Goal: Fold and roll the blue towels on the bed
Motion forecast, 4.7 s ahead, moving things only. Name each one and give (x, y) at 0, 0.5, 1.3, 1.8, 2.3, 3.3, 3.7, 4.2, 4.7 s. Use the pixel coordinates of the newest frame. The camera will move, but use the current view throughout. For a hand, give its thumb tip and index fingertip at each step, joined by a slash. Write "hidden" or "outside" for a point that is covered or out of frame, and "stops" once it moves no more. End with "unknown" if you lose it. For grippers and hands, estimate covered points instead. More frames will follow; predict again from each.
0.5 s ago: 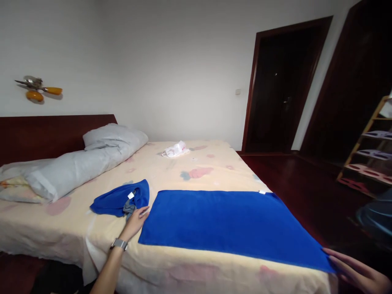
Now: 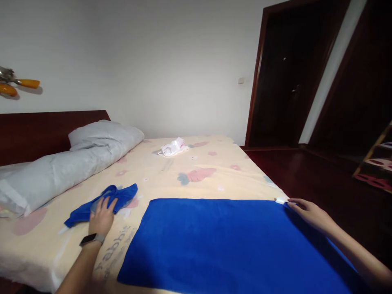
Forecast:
blue towel: (220, 243) (223, 236) (226, 235) (227, 236) (213, 236) (179, 232) (161, 243) (225, 290) (221, 217)
small gray cloth: (98, 205) (99, 228) stops
left hand: (113, 210)/(118, 199) (154, 199)/(152, 202) (247, 269)/(234, 265) unknown
right hand: (293, 202)/(288, 204) (294, 202)/(291, 203) (289, 201)/(288, 202) (286, 202)/(290, 202) (255, 183)/(252, 183) (152, 201)/(154, 201) (180, 175)/(183, 170) (306, 180)/(306, 166) (234, 182)/(235, 182)

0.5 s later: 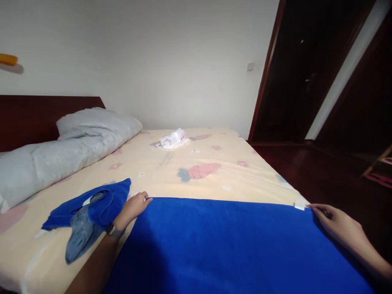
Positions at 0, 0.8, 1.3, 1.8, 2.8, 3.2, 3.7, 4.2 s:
blue towel: (230, 247) (230, 241) (231, 242) (220, 249) (178, 242) (151, 281) hidden (227, 223)
left hand: (149, 200)/(147, 203) outside unknown
right hand: (316, 207)/(309, 208) (310, 207)/(305, 206) (306, 207)/(309, 206) (274, 186)/(268, 185) (147, 203)/(149, 202) (180, 178)/(184, 170) unknown

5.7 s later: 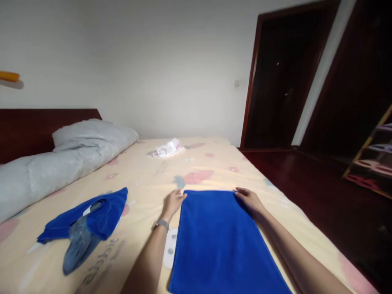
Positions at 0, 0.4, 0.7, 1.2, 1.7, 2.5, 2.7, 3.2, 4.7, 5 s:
blue towel: (219, 240) (222, 246) (217, 239) (220, 254) (221, 248) (218, 247) (221, 256) (222, 264) (219, 252) (221, 251)
left hand: (188, 190)/(182, 187) (186, 195)/(187, 192) outside/(207, 265) (188, 293)/(196, 282) outside/(222, 286) outside/(179, 287) outside outside (184, 290)/(190, 271) outside/(209, 283)

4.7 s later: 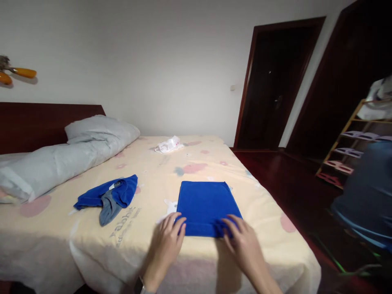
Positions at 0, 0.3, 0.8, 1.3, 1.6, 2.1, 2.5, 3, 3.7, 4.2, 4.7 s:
blue towel: (207, 208) (209, 209) (207, 209) (209, 218) (209, 217) (208, 213) (207, 213) (207, 213) (207, 212) (207, 207) (210, 218)
left hand: (185, 227)/(188, 219) (198, 248)/(200, 225) (177, 234)/(189, 223) (174, 249)/(184, 239) (176, 245)/(180, 236) (170, 224)/(173, 217) (176, 229)/(175, 222) (174, 227)/(179, 225) (199, 241)/(200, 222) (208, 223)/(211, 208) (193, 201)/(192, 187)
right hand: (226, 230)/(221, 219) (208, 242)/(207, 223) (240, 237)/(231, 223) (251, 254)/(239, 239) (250, 246)/(241, 238) (246, 226)/(243, 220) (243, 230)/(241, 221) (244, 227)/(241, 223) (227, 239)/(222, 221) (217, 228)/(211, 211) (218, 196)/(215, 187)

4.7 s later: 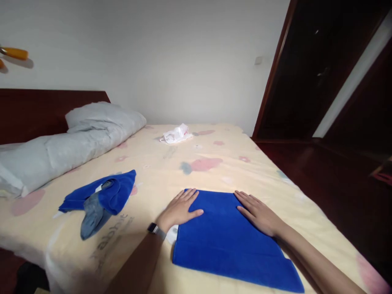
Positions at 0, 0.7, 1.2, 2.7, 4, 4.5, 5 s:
blue towel: (225, 238) (224, 229) (225, 227) (221, 216) (223, 217) (225, 218) (225, 214)
left hand: (202, 211)/(201, 191) (196, 284)/(212, 263) (185, 249)/(196, 238) (206, 245)/(211, 221) (216, 205)/(219, 192) (202, 196)/(203, 185) (200, 239)/(205, 224)
right hand: (238, 207)/(233, 193) outside/(254, 263) (274, 267)/(258, 246) (251, 251)/(243, 223) (230, 208)/(223, 195) (247, 199)/(242, 188) (254, 242)/(244, 230)

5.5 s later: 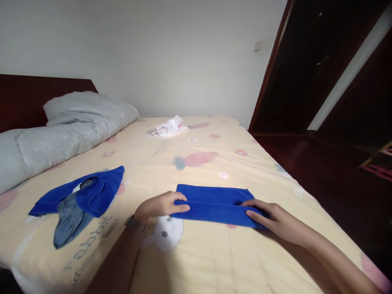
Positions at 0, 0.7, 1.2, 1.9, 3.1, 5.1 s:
blue towel: (217, 205) (217, 201) (215, 201) (214, 192) (216, 187) (260, 195)
small gray cloth: (70, 222) (70, 222) (70, 222) (70, 222) (70, 222) (48, 235)
left hand: (189, 207)/(188, 207) (210, 221)/(214, 198) (186, 215)/(200, 196) (184, 184)/(184, 180) (180, 190)/(194, 182) (91, 211)/(96, 202)
right hand: (248, 211)/(240, 208) (231, 223)/(223, 205) (249, 218)/(232, 198) (248, 189)/(244, 182) (253, 191)/(241, 181) (259, 244)/(255, 236)

